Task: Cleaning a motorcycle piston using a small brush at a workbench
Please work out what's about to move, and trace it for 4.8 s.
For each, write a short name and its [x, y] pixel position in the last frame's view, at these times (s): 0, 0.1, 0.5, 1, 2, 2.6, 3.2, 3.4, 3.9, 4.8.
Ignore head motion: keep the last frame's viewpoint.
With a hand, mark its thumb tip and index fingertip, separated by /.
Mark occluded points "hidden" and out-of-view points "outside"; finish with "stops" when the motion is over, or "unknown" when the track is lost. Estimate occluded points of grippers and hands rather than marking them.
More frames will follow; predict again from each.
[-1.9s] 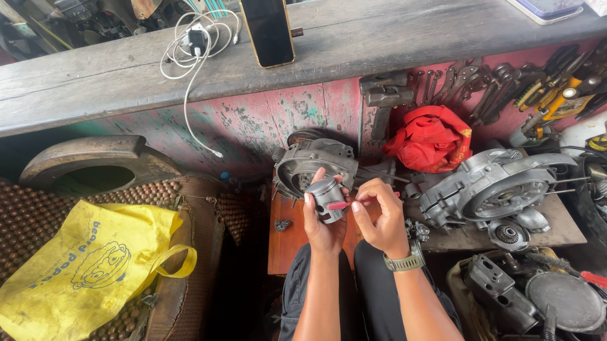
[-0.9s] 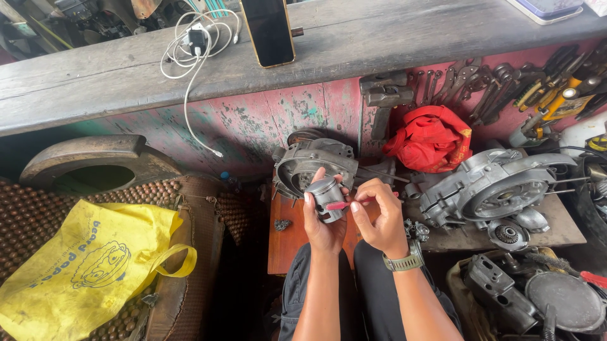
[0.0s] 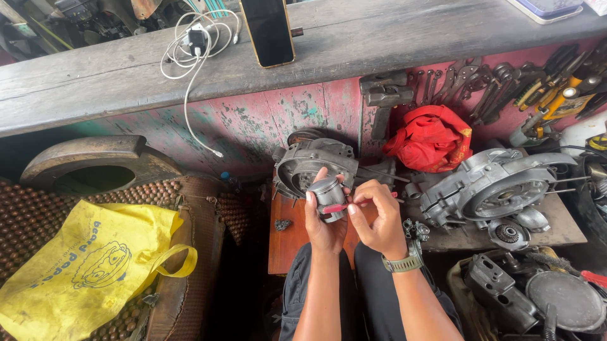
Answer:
silver metal piston: [329, 199] [329, 199] [329, 200] [330, 202] [360, 165] [366, 171] [365, 179] stops
pink toothbrush: [347, 207] [350, 204] [354, 200] [356, 201] [386, 162] [380, 168] [394, 162] [385, 177] [389, 167] [384, 174]
left hand: [308, 194]/[324, 169] [307, 194]/[324, 169] [307, 194]/[323, 170] [309, 195]/[326, 170] [345, 142]/[372, 139] [352, 150]/[374, 154] [354, 155]/[372, 161] [355, 155]/[374, 160] [354, 155]/[381, 166] [349, 155]/[378, 168]
right hand: [349, 201]/[355, 204] [354, 199]/[359, 202] [359, 196]/[362, 199] [361, 196]/[365, 200] [389, 159]/[395, 156] [384, 165]/[390, 161] [398, 159]/[401, 156] [390, 174]/[390, 172] [394, 164]/[392, 164] [387, 170]/[385, 172]

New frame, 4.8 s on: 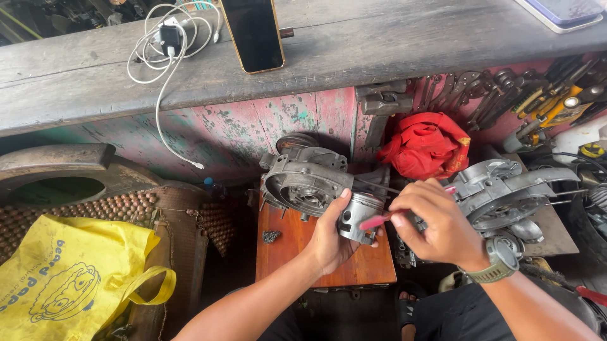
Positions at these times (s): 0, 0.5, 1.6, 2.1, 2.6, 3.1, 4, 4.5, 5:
silver metal piston: [361, 218] [361, 219] [359, 219] [360, 219] [359, 219] [367, 209] [405, 194] [403, 196] [377, 218]
pink toothbrush: [389, 217] [389, 217] [391, 213] [383, 220] [385, 218] [390, 215] [441, 189] [421, 204] [401, 219]
left hand: [348, 189]/[380, 202] [348, 191]/[379, 203] [345, 190]/[379, 203] [345, 191]/[379, 205] [347, 190]/[379, 205] [325, 183]/[369, 190] [283, 188]/[327, 216] [292, 185]/[331, 211] [352, 192]/[391, 204]
right hand: [393, 214]/[390, 213] [393, 214]/[391, 212] [395, 211]/[391, 210] [389, 218]/[384, 215] [390, 215]/[386, 211] [362, 238]/[370, 178] [407, 205]/[410, 168] [405, 206]/[407, 169] [374, 235]/[381, 186]

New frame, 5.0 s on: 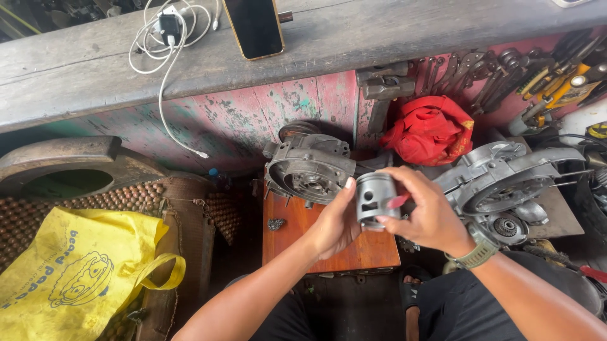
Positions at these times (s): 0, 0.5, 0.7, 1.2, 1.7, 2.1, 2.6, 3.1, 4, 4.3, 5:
silver metal piston: [377, 200] [362, 201] stops
pink toothbrush: [400, 200] [391, 196] [393, 192] [395, 197] [385, 206] [384, 206] [390, 196] [389, 194] [383, 193] [383, 193] [380, 199]
left hand: [352, 174]/[390, 186] [348, 179]/[377, 180] [342, 178]/[374, 178] [343, 180]/[375, 179] [342, 179]/[375, 177] [343, 178]/[374, 174] [342, 181]/[374, 177] stops
right hand: [374, 216]/[380, 168] [387, 200]/[389, 186] [386, 197]/[395, 188] [385, 203]/[395, 192] [385, 207]/[388, 200] [384, 207]/[389, 202] [389, 198]/[392, 193] [398, 193]/[391, 191] [395, 190]/[385, 188] [391, 192]/[383, 188] [389, 193]/[379, 192]

